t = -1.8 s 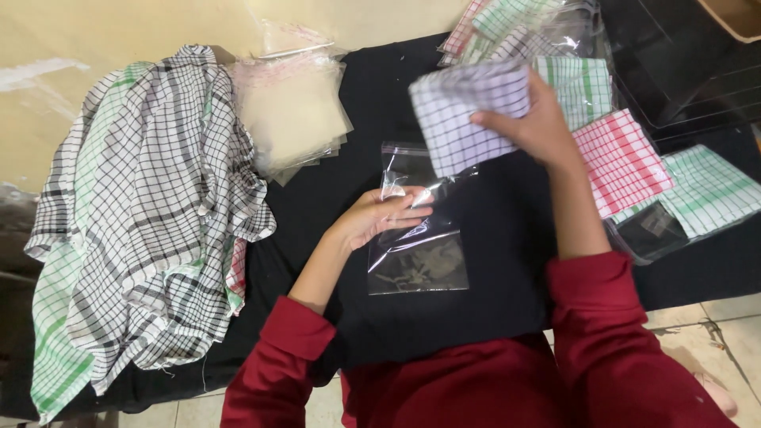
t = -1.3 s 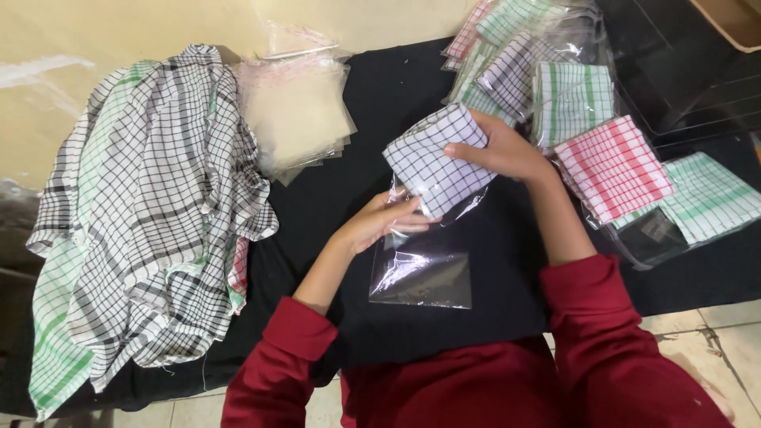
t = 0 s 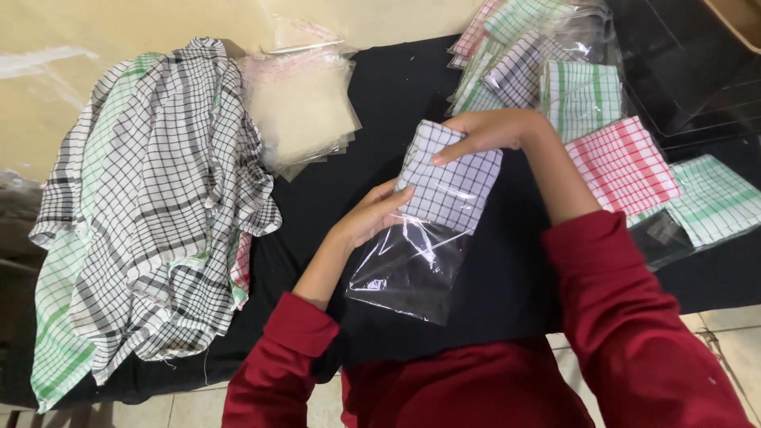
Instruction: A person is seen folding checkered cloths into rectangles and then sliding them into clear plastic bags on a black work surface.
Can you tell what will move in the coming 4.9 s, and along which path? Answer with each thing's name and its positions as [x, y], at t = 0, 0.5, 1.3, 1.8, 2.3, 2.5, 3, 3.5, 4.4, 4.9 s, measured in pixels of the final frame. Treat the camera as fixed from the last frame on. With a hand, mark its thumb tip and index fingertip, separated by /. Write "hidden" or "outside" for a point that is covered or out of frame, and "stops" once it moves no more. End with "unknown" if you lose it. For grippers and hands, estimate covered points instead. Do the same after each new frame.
folded white checkered cloth: [448, 177] [425, 169] [414, 207] [415, 228] [400, 215] [384, 200] [378, 187] [404, 180] [420, 196] [420, 202]
clear plastic bag: [419, 241] [413, 221] [410, 207] [412, 204] [397, 188] [379, 174] [369, 166] [399, 147] [417, 167] [415, 184]
left hand: [421, 188]/[415, 176] [403, 170]/[397, 168] [401, 162]/[394, 164] [403, 161]/[411, 162] [372, 152]/[389, 134] [346, 144]/[361, 124] [318, 137]/[331, 119] [370, 156]/[373, 152] [381, 150]/[390, 153] [404, 178]/[388, 153]
right hand: [426, 168]/[425, 165] [405, 147]/[406, 132] [402, 154]/[406, 159] [393, 200]/[395, 189] [401, 119]/[398, 112] [420, 112]/[440, 87] [410, 204]/[403, 184] [437, 145]/[431, 134] [461, 130]/[455, 137] [435, 158]/[439, 135]

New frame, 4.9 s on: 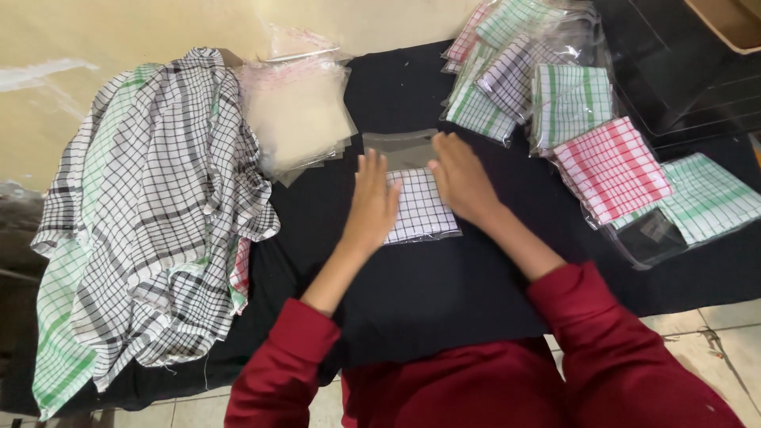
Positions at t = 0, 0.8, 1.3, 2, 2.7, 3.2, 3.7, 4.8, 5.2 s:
folded white checkered cloth: [416, 204] [417, 204] [411, 203] [410, 154] [494, 16] stops
clear plastic bag: [410, 187] [409, 183] [409, 186] [407, 131] [508, 9] stops
black and white checkered cloth: [163, 193] [163, 193] [163, 193] [163, 193] [163, 193] [153, 204] [225, 189] [393, 194] [398, 252]
left hand: [399, 181]/[383, 157] [408, 194]/[389, 175] [359, 179]/[357, 167] [341, 170]/[337, 159] [253, 169]/[246, 155] [198, 201]/[185, 199] [348, 159]/[350, 158] [332, 289]/[347, 268] [304, 352]/[314, 339]
right hand: [430, 161]/[434, 138] [415, 185]/[413, 164] [446, 163]/[453, 171] [426, 125]/[442, 94] [456, 86]/[455, 85] [404, 181]/[397, 177] [395, 171]/[379, 178] [523, 181]/[537, 181] [541, 255]/[554, 253]

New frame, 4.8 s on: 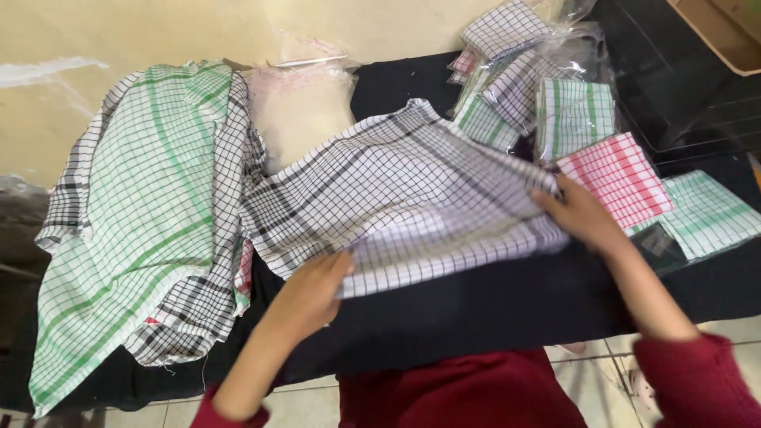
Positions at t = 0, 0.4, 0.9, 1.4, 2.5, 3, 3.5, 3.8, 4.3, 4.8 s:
black and white checkered cloth: [402, 200] [405, 256] [404, 256] [395, 241] [395, 221] [388, 226] [387, 227] [387, 225] [389, 226] [392, 228]
left hand: [334, 293]/[350, 273] [306, 355]/[316, 342] [269, 199]/[259, 183] [251, 188]/[249, 175] [266, 127]/[241, 107] [298, 164]/[278, 148] [375, 171]/[360, 147] [349, 176]/[335, 158] [376, 185]/[364, 162] [324, 224]/[309, 202]
right hand: [527, 192]/[540, 191] [543, 265]/[556, 263] [438, 134]/[434, 132] [448, 107]/[447, 98] [450, 87]/[466, 48] [441, 134]/[441, 113] [381, 182]/[380, 157] [406, 169]/[410, 141] [389, 195]/[387, 165] [453, 197]/[461, 168]

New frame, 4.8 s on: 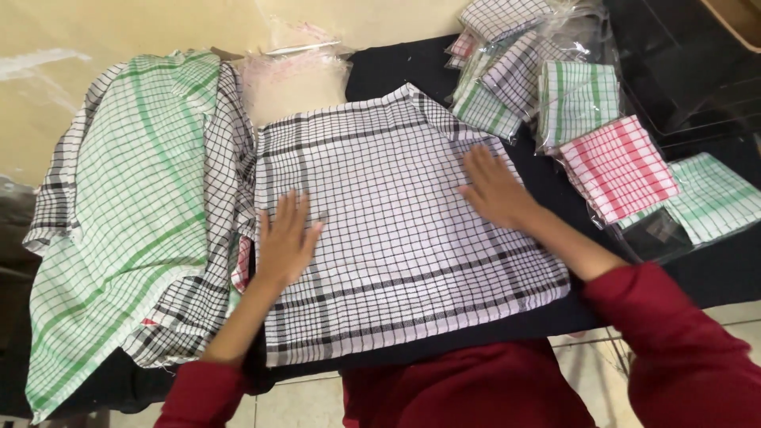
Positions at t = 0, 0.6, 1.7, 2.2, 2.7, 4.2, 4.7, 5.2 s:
black and white checkered cloth: [395, 221] [396, 218] [398, 222] [397, 221] [398, 217] [397, 221] [406, 257] [405, 264]
left hand: [323, 218]/[307, 195] [398, 275]/[380, 236] [306, 199]/[286, 170] [278, 150]/[264, 140] [271, 129]/[256, 129] [248, 148]/[248, 150] [267, 327]/[273, 324] [265, 368]/[271, 365]
right hand: [456, 186]/[464, 156] [422, 267]/[419, 226] [457, 137]/[455, 130] [447, 100]/[446, 101] [463, 96]/[428, 85] [491, 94]/[477, 93] [567, 268]/[547, 264] [581, 303]/[559, 296]

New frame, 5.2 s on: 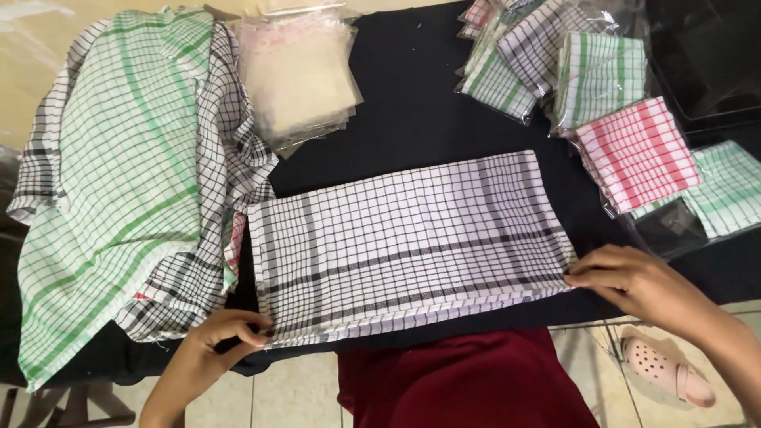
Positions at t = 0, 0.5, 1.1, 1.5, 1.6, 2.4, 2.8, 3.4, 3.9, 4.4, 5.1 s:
black and white checkered cloth: [407, 247] [410, 252] [412, 253] [407, 212] [406, 219] [408, 217] [409, 214] [406, 216] [412, 220] [410, 218] [408, 243]
left hand: [261, 347]/[266, 345] [264, 281]/[273, 268] [274, 205]/[272, 208] [275, 167]/[270, 164] [279, 171]/[273, 144] [313, 195]/[288, 171] [407, 216]/[390, 185] [317, 253]/[288, 218] [300, 192]/[303, 169] [275, 182]/[272, 172] [264, 282]/[265, 278]
right hand: [587, 294]/[565, 286] [560, 219]/[548, 212] [513, 165]/[512, 161] [515, 126]/[521, 126] [511, 131]/[513, 121] [482, 166]/[500, 134] [401, 225]/[402, 187] [509, 212]/[519, 178] [500, 164]/[489, 143] [504, 142]/[497, 128] [558, 255]/[548, 242]

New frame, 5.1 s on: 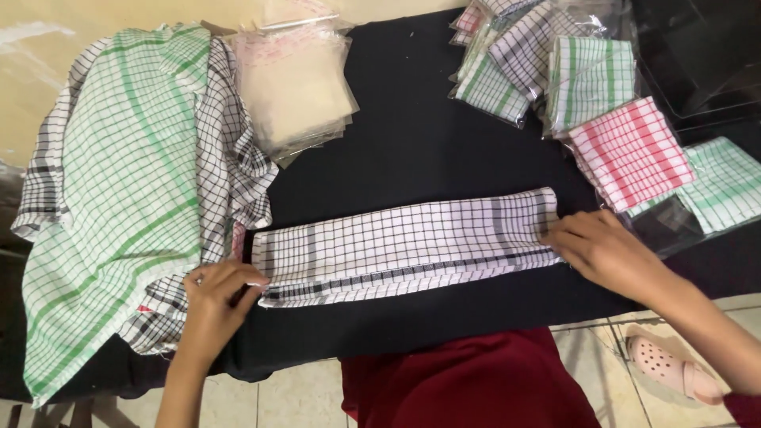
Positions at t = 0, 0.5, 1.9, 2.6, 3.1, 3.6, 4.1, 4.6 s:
black and white checkered cloth: [407, 246] [406, 252] [404, 256] [405, 222] [399, 217] [399, 214] [425, 197] [427, 197]
left hand: [266, 289]/[267, 284] [263, 310]/[264, 310] [286, 252]/[271, 222] [267, 264]/[265, 253] [292, 294]/[274, 272] [290, 287]/[271, 261] [331, 233]/[325, 205] [371, 258]/[350, 216]
right hand: [555, 253]/[544, 241] [570, 264]/[556, 255] [516, 221]/[521, 183] [516, 128]/[523, 133] [426, 163]/[411, 145] [333, 251]/[314, 237] [351, 233]/[347, 207] [377, 225]/[379, 198]

